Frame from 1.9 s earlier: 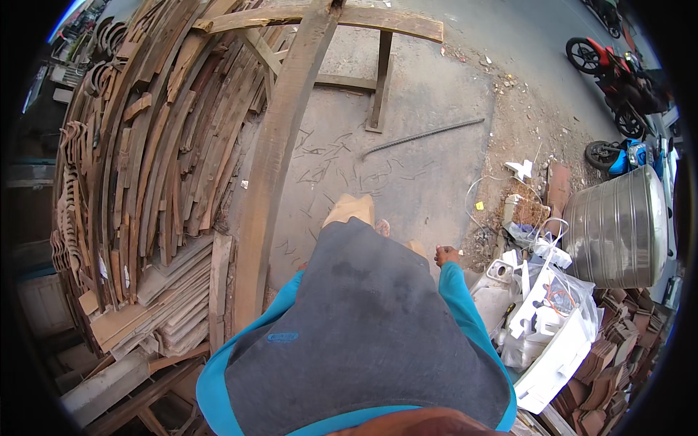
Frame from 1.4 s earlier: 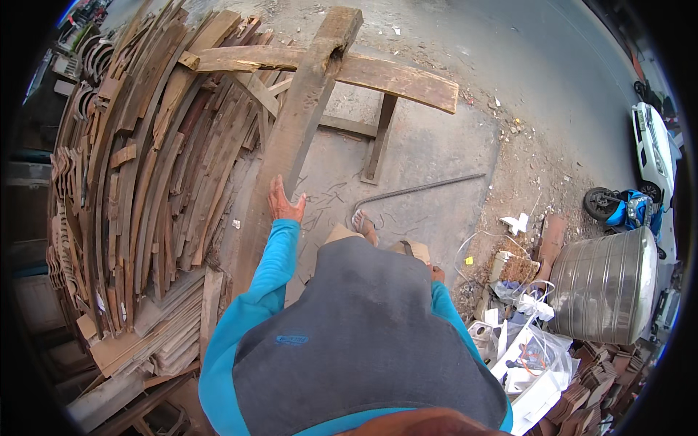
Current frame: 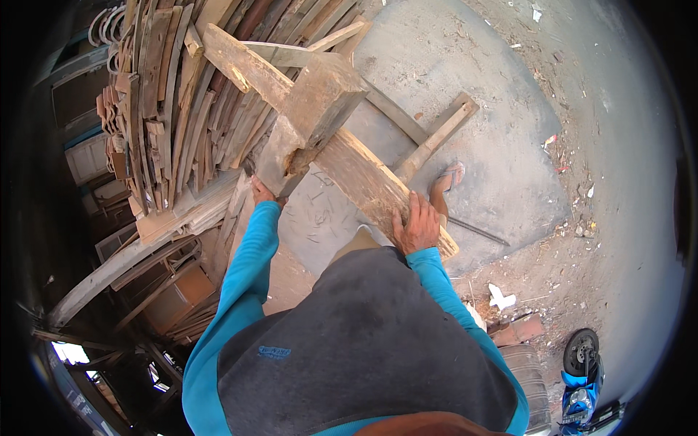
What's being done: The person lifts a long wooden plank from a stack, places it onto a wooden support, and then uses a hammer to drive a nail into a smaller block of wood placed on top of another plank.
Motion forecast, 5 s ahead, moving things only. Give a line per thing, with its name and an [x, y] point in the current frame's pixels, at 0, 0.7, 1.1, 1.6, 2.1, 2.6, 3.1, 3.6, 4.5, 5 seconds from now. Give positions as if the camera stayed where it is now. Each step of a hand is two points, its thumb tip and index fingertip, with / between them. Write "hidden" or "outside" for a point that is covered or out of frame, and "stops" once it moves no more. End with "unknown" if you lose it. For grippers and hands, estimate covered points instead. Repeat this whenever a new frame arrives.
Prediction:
long wooden beam: [267, 183] [281, 197] [289, 184] [301, 176] [301, 176] [301, 176] [301, 176] [301, 239] [300, 243] [291, 233]
left hand: [285, 198]/[251, 174] [290, 178]/[272, 164] [297, 170]/[271, 154] [326, 259]/[327, 261] [329, 258]/[335, 256] [315, 262]/[322, 268] [260, 261]/[264, 258] [243, 260]/[254, 257] [247, 256]/[259, 252] [258, 238]/[271, 245]
right hand: [398, 212]/[414, 192] [300, 89]/[333, 68] [270, 149]/[273, 123] [289, 170]/[281, 138] [290, 170]/[283, 136] [287, 154]/[289, 121] [234, 211]/[239, 198] [251, 242]/[266, 231] [243, 242]/[268, 235] [273, 223]/[290, 213]

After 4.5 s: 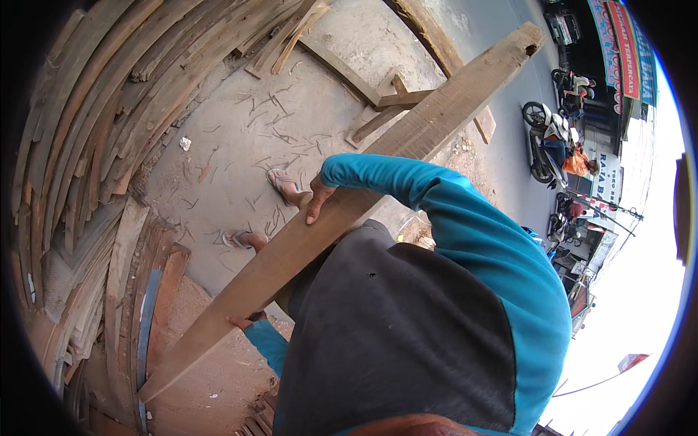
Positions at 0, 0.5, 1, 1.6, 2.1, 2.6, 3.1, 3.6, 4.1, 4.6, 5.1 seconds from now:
long wooden beam: [294, 245] [266, 245] [243, 259] [241, 258] [250, 251] [231, 283] stops
claw hammer with black handle: hidden hidden hidden hidden hidden hidden hidden [63, 148] [244, 303] [225, 315] [190, 322]
left hand: [224, 318]/[231, 304] [233, 272]/[250, 277] [258, 253]/[265, 254] [327, 313]/[334, 313] [279, 304]/[285, 305] [323, 307]/[322, 308] [321, 310]/[321, 309] [346, 300]/[347, 296] [331, 330]/[333, 326] [309, 357]/[311, 355] [296, 360]/[297, 354]
right hand: [310, 225]/[322, 207] [336, 177]/[330, 167] [311, 240]/[274, 228] [305, 235]/[270, 222] [290, 244]/[268, 223] unknown

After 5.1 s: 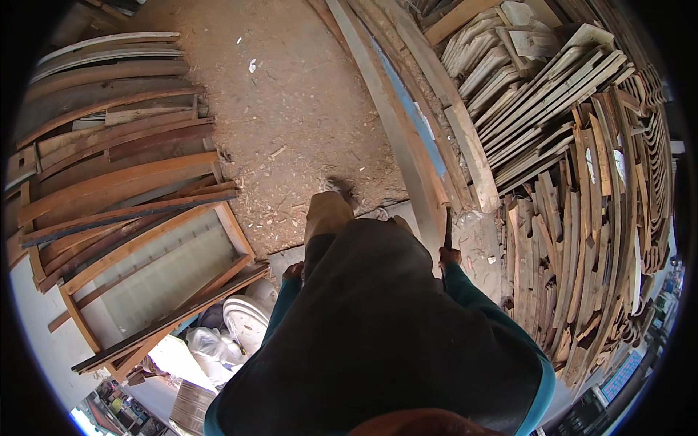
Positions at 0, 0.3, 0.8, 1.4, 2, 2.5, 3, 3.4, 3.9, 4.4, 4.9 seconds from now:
long wooden beam: [428, 207] [428, 207] [428, 207] [428, 207] [428, 207] [428, 207] [428, 207] [347, 7] outside [325, 6] [325, 3]
claw hammer with black handle: [448, 234] [441, 191] [399, 84] outside outside outside outside outside outside outside outside
left hand: [303, 262]/[306, 264] [288, 221]/[291, 225] [250, 101]/[250, 102] [245, 86]/[246, 93] [247, 2]/[250, 7] outside outside [349, 5]/[334, 17] outside/[330, 9] [325, 6]/[309, 13] [329, 1]/[314, 9]
right hand: [441, 249]/[441, 255] [429, 205]/[433, 213] [386, 145]/[393, 152] outside outside outside outside outside outside outside outside

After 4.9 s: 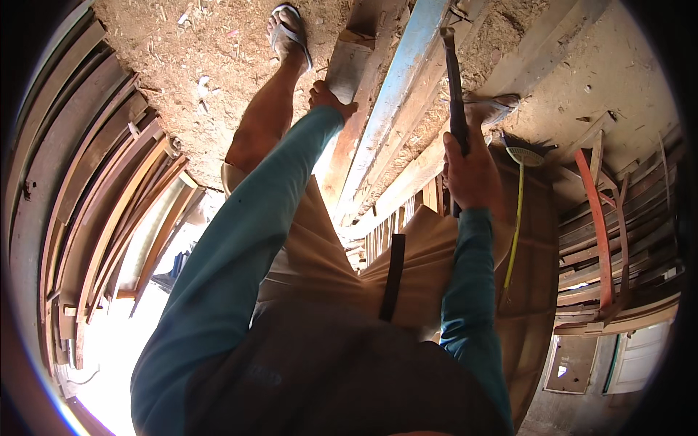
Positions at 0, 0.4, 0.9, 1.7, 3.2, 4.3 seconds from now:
long wooden beam: [325, 153] [323, 157] [356, 83] [363, 79] [324, 156] [316, 157]
claw hammer with black handle: [457, 109] [386, 109] [425, 87] [424, 100] [420, 105] [402, 107]
right hand: [445, 139]/[456, 131] [398, 143]/[415, 144] [423, 119]/[433, 125] [432, 95]/[417, 96] [427, 99]/[407, 102] [408, 98]/[393, 110]

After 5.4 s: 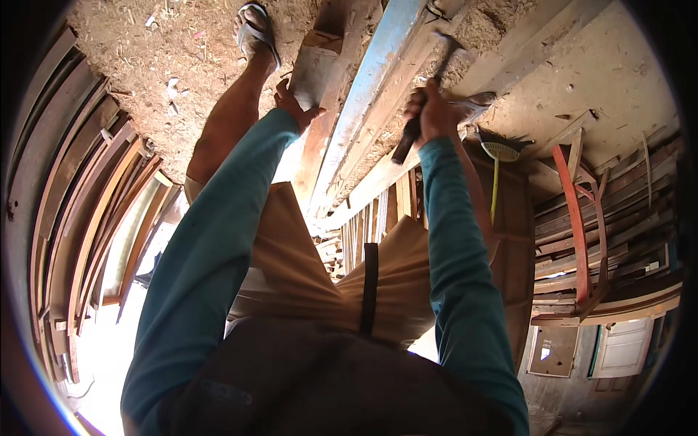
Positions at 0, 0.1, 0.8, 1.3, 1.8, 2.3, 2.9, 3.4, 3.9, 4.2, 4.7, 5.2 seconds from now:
long wooden beam: [289, 160] [289, 160] [289, 159] [283, 160] [274, 154] [275, 152] [275, 151] [276, 153] [275, 152] [276, 152] [278, 149] [277, 146]
claw hammer with black handle: [428, 93] [393, 102] [436, 84] [398, 92] [380, 96] [375, 103] [386, 101] [402, 98] [357, 104] [411, 111] [378, 107] [338, 101]
right hand: [428, 81]/[419, 95] [400, 91]/[390, 106] [432, 79]/[423, 94] [393, 85]/[389, 91] [380, 82]/[371, 93] [377, 89]/[365, 103] [379, 96]/[374, 108] [380, 87]/[380, 97] [363, 93]/[359, 103] [405, 90]/[394, 104] [370, 94]/[365, 106] [341, 97]/[339, 104]

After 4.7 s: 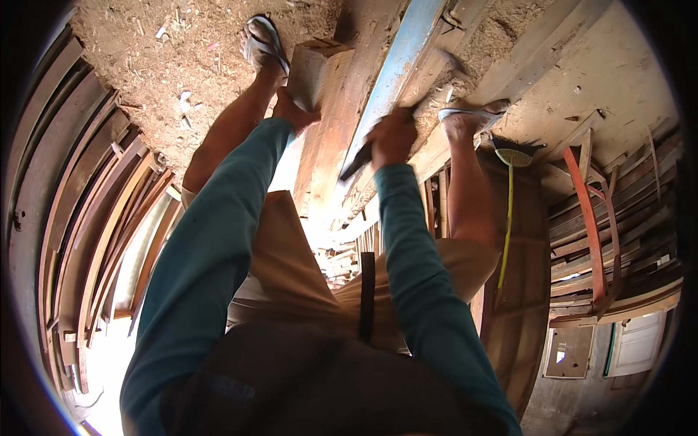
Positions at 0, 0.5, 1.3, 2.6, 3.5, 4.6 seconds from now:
long wooden beam: [299, 163] [298, 160] [314, 177] [315, 163] [312, 167] [308, 170]
claw hammer with black handle: [401, 118] [361, 113] [408, 98] [381, 71] [418, 78] [401, 71]
left hand: [319, 115]/[285, 90] [320, 112]/[285, 90] [331, 116]/[298, 98] [340, 118]/[310, 91] [337, 118]/[304, 92] [334, 120]/[300, 94]
right hand: [393, 106]/[388, 118] [364, 108]/[362, 116] [393, 110]/[405, 114] [403, 98]/[408, 86] [404, 108]/[412, 107] [381, 94]/[388, 97]

